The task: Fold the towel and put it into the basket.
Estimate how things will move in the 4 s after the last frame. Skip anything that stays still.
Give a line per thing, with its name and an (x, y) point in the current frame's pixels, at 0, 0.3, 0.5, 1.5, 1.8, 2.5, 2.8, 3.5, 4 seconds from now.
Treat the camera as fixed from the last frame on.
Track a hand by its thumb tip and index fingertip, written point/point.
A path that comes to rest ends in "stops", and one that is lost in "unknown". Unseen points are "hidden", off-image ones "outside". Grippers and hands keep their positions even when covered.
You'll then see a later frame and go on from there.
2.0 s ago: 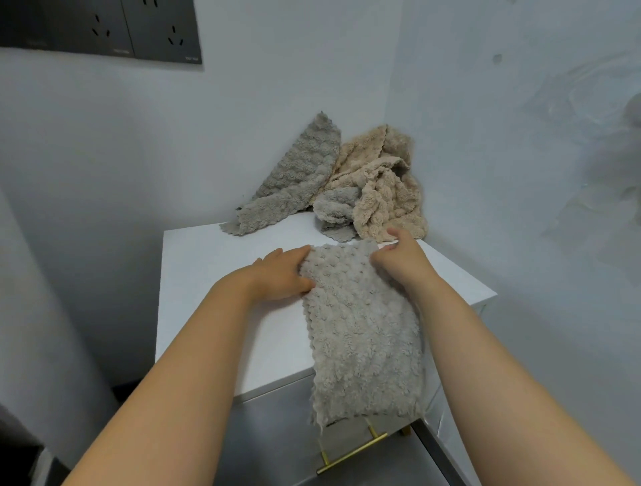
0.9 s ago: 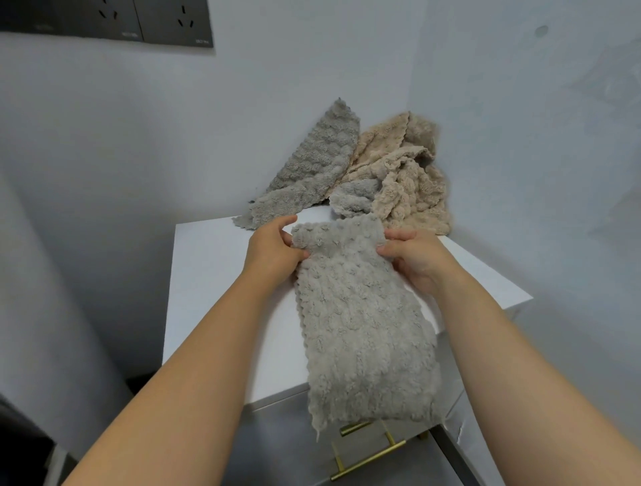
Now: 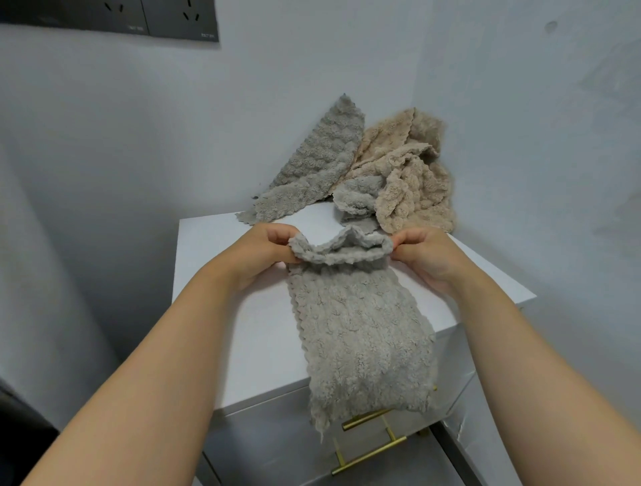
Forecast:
grey textured towel: (363, 323) (361, 323) (363, 322) (365, 332) (364, 333) (359, 295) (356, 293) (357, 304) (358, 305)
left hand: (306, 268)/(310, 259) (310, 267)/(319, 261) (312, 261)/(322, 254) (339, 249)/(307, 276) (340, 285)/(318, 269) (318, 247)/(308, 235) (311, 258)/(310, 239) (340, 273)/(316, 268) (338, 289)/(326, 271)
right hand: (389, 259)/(384, 252) (378, 262)/(367, 217) (377, 244)/(372, 231) (383, 249)/(391, 273) (375, 275)/(392, 264) (376, 244)/(379, 232) (385, 258)/(386, 238) (371, 267)/(391, 273) (359, 282)/(366, 266)

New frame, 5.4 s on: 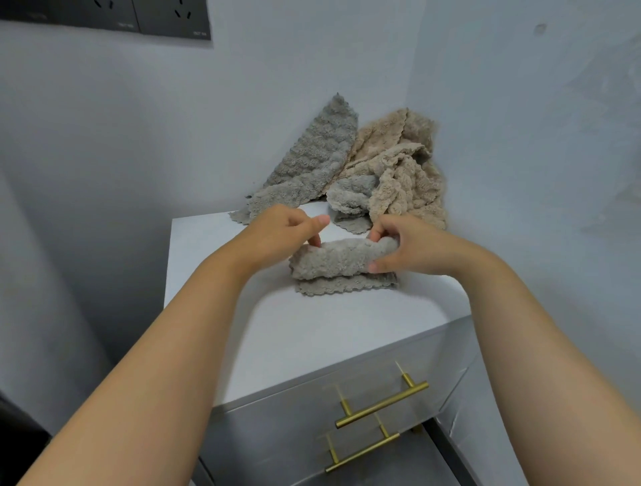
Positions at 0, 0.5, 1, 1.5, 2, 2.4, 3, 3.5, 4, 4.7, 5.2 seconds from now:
grey textured towel: (345, 267) (354, 278) (360, 260) (400, 253) outside outside outside outside outside outside outside
left hand: (330, 216)/(320, 247) (348, 251)/(336, 247) (348, 274)/(329, 255) (384, 257)/(372, 236) (581, 359)/(571, 342) outside outside outside outside outside outside
right hand: (364, 269)/(370, 248) (361, 259)/(352, 243) (373, 248)/(365, 241) (402, 234)/(411, 227) outside outside outside outside outside outside outside

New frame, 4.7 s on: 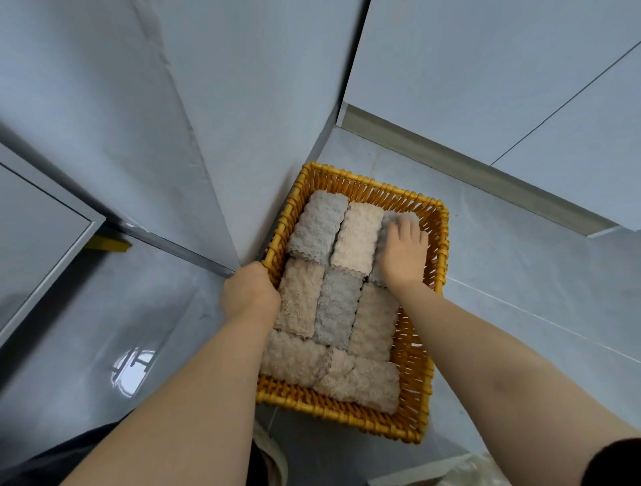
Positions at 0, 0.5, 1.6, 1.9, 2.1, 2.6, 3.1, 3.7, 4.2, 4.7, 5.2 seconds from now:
grey textured towel: (394, 246) (392, 247) (407, 344) (407, 344) hidden hidden hidden hidden hidden hidden hidden
left hand: (260, 280)/(263, 283) (260, 280)/(261, 286) (155, 265)/(170, 230) outside unknown
right hand: (393, 246)/(392, 229) (382, 245)/(394, 229) (237, 247)/(233, 219) outside outside unknown

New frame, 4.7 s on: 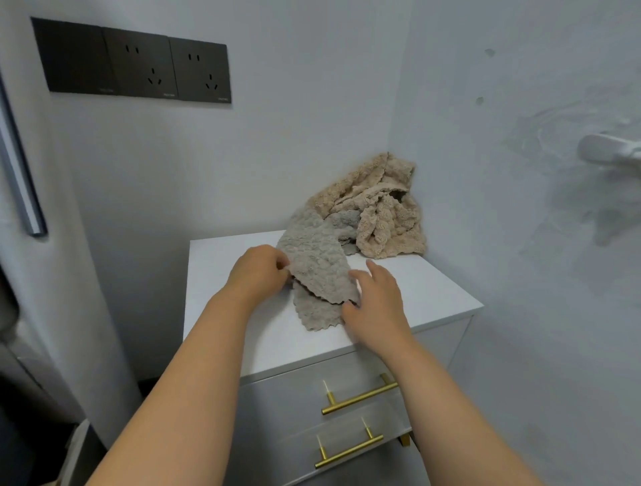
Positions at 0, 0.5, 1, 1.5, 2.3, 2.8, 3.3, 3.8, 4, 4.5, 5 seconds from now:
grey textured towel: (319, 269) (328, 297) (350, 305) (353, 300) (340, 325) (340, 321) (322, 320) (322, 327) (318, 320) stops
left hand: (282, 270)/(286, 277) (306, 238)/(309, 233) (314, 292)/(293, 271) (316, 269)/(313, 269) (328, 296)/(300, 280) (311, 291)/(305, 265) (320, 283)/(294, 282) (317, 330)/(325, 271) (307, 320)/(310, 266) (360, 334)/(348, 306) (326, 371)/(365, 317)
right hand: (343, 297)/(348, 264) (363, 263)/(378, 286) (428, 268)/(424, 240) (345, 304)/(339, 291) (374, 303)/(374, 289) (374, 294)/(370, 302) (349, 297)/(354, 285) (363, 298)/(363, 280) (372, 297)/(371, 279) (427, 337)/(423, 329) (409, 338)/(412, 342)

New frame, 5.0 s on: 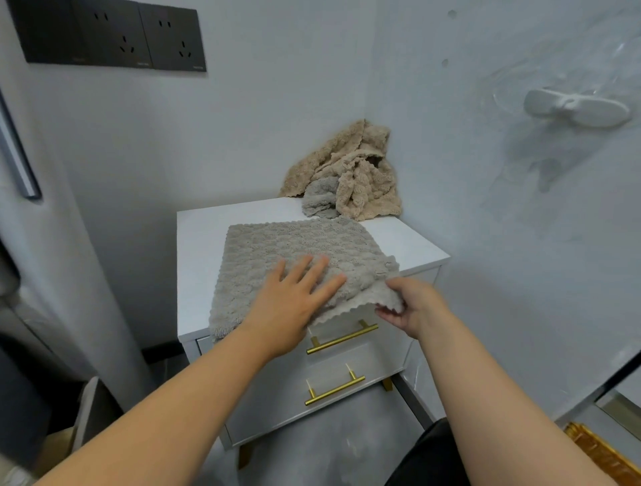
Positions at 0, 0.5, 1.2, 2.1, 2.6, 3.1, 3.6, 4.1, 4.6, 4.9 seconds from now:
grey textured towel: (301, 276) (304, 267) (312, 261) (310, 261) (318, 264) (323, 299) (333, 292) (337, 295) (336, 286) (339, 287)
left hand: (308, 316)/(341, 267) (320, 280)/(316, 289) (261, 274)/(255, 277) (252, 236)/(244, 237) (303, 255)/(302, 235) (300, 254)/(291, 267) (308, 245)/(304, 246) (309, 234)/(300, 237) (312, 229)/(292, 205) (299, 231)/(288, 209)
right hand: (382, 286)/(383, 288) (363, 256)/(365, 255) (398, 257)/(396, 269) (373, 224)/(380, 239) (357, 243)/(359, 246) (344, 250)/(350, 252) (335, 250)/(327, 243) (350, 233)/(359, 239) (351, 232)/(349, 208) (345, 227)/(344, 213)

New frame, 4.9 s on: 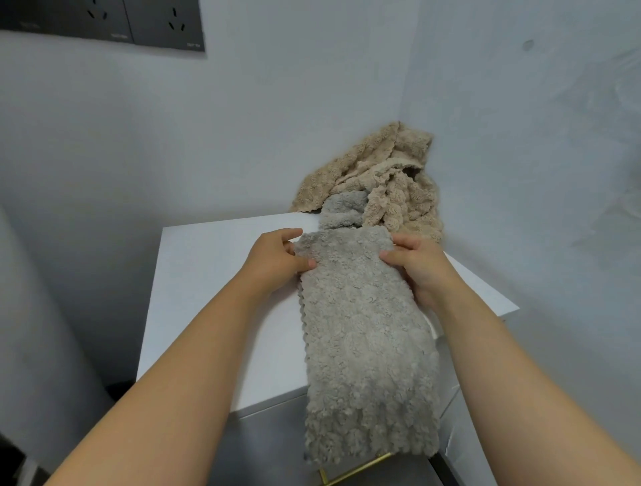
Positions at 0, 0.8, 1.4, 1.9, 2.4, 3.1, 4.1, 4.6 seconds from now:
grey textured towel: (366, 341) (356, 328) (357, 345) (354, 346) (351, 338) (348, 315) (349, 320) (351, 280)
left hand: (315, 263)/(302, 232) (310, 254)/(310, 245) (311, 254)/(309, 282) (326, 298)/(318, 262) (318, 279)/(305, 265) (302, 283)/(297, 265) (323, 302)/(314, 276) (324, 281)/(326, 249)
right hand: (377, 260)/(374, 240) (377, 264)/(361, 240) (387, 269)/(387, 274) (372, 298)/(376, 265) (367, 287)/(374, 268) (372, 285)/(378, 265) (367, 309)/(370, 279) (381, 277)/(380, 257)

